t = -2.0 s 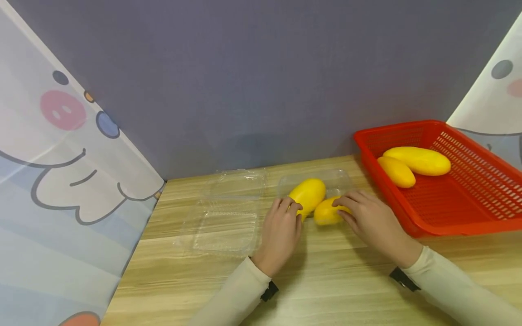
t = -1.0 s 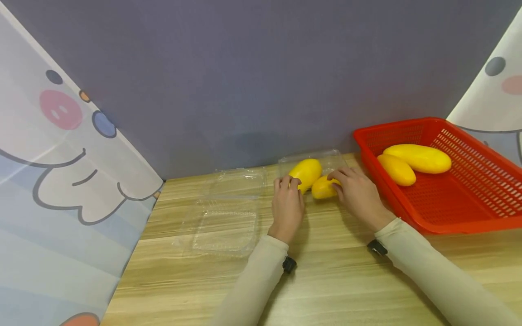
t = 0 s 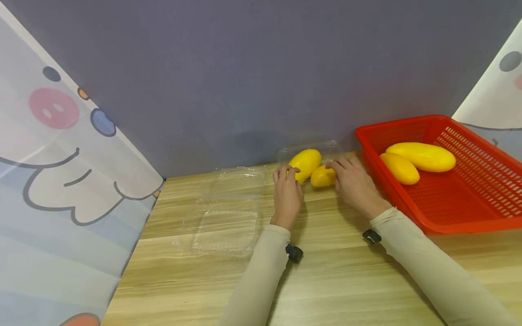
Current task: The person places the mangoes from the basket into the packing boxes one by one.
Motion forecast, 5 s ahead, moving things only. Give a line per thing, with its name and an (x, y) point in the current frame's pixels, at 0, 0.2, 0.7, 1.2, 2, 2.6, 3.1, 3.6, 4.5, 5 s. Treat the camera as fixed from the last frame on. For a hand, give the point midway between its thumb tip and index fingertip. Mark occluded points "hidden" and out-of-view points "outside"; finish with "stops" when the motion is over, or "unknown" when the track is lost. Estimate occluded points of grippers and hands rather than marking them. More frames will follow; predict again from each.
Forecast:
open clear plastic clamshell box: (231, 209) (231, 209) (231, 209) (231, 209) (231, 209) (231, 209) (230, 210) (239, 208) (254, 209) (255, 208)
left hand: (298, 177) (298, 177) (297, 178) (294, 172) (188, 171) (172, 199) (182, 214) (192, 215) (210, 212) (216, 206)
right hand: (336, 171) (337, 171) (336, 174) (336, 175) (336, 176) (335, 176) (333, 177) (343, 171) (374, 157) (388, 150)

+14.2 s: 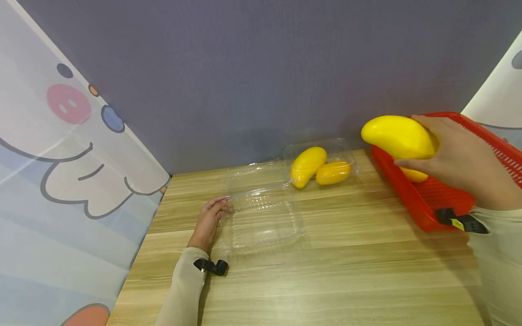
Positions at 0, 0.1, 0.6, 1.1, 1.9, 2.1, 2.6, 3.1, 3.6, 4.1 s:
large yellow mango: hidden (396, 139) (385, 144) (369, 150) (352, 161) (350, 162) (342, 169) (332, 175) (326, 179) (324, 184)

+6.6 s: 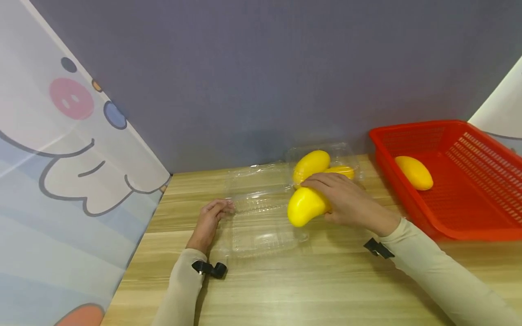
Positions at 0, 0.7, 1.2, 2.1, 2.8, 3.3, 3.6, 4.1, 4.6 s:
large yellow mango: (309, 205) (297, 203) (294, 204) (282, 214) (272, 223) (268, 225) stops
right hand: (316, 202) (301, 201) (301, 205) (288, 209) (276, 218) (273, 221) stops

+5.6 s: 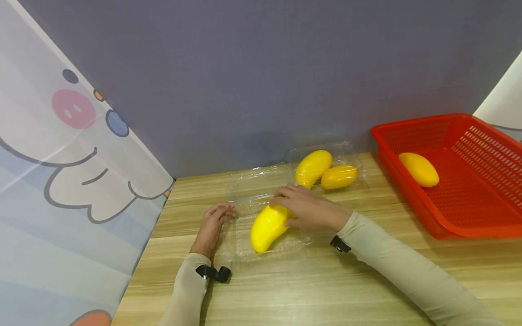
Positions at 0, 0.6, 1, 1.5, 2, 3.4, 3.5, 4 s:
large yellow mango: (271, 225) (267, 227) (263, 229) (258, 231) (252, 232) stops
right hand: (277, 219) (274, 221) (270, 222) (264, 224) (260, 225) stops

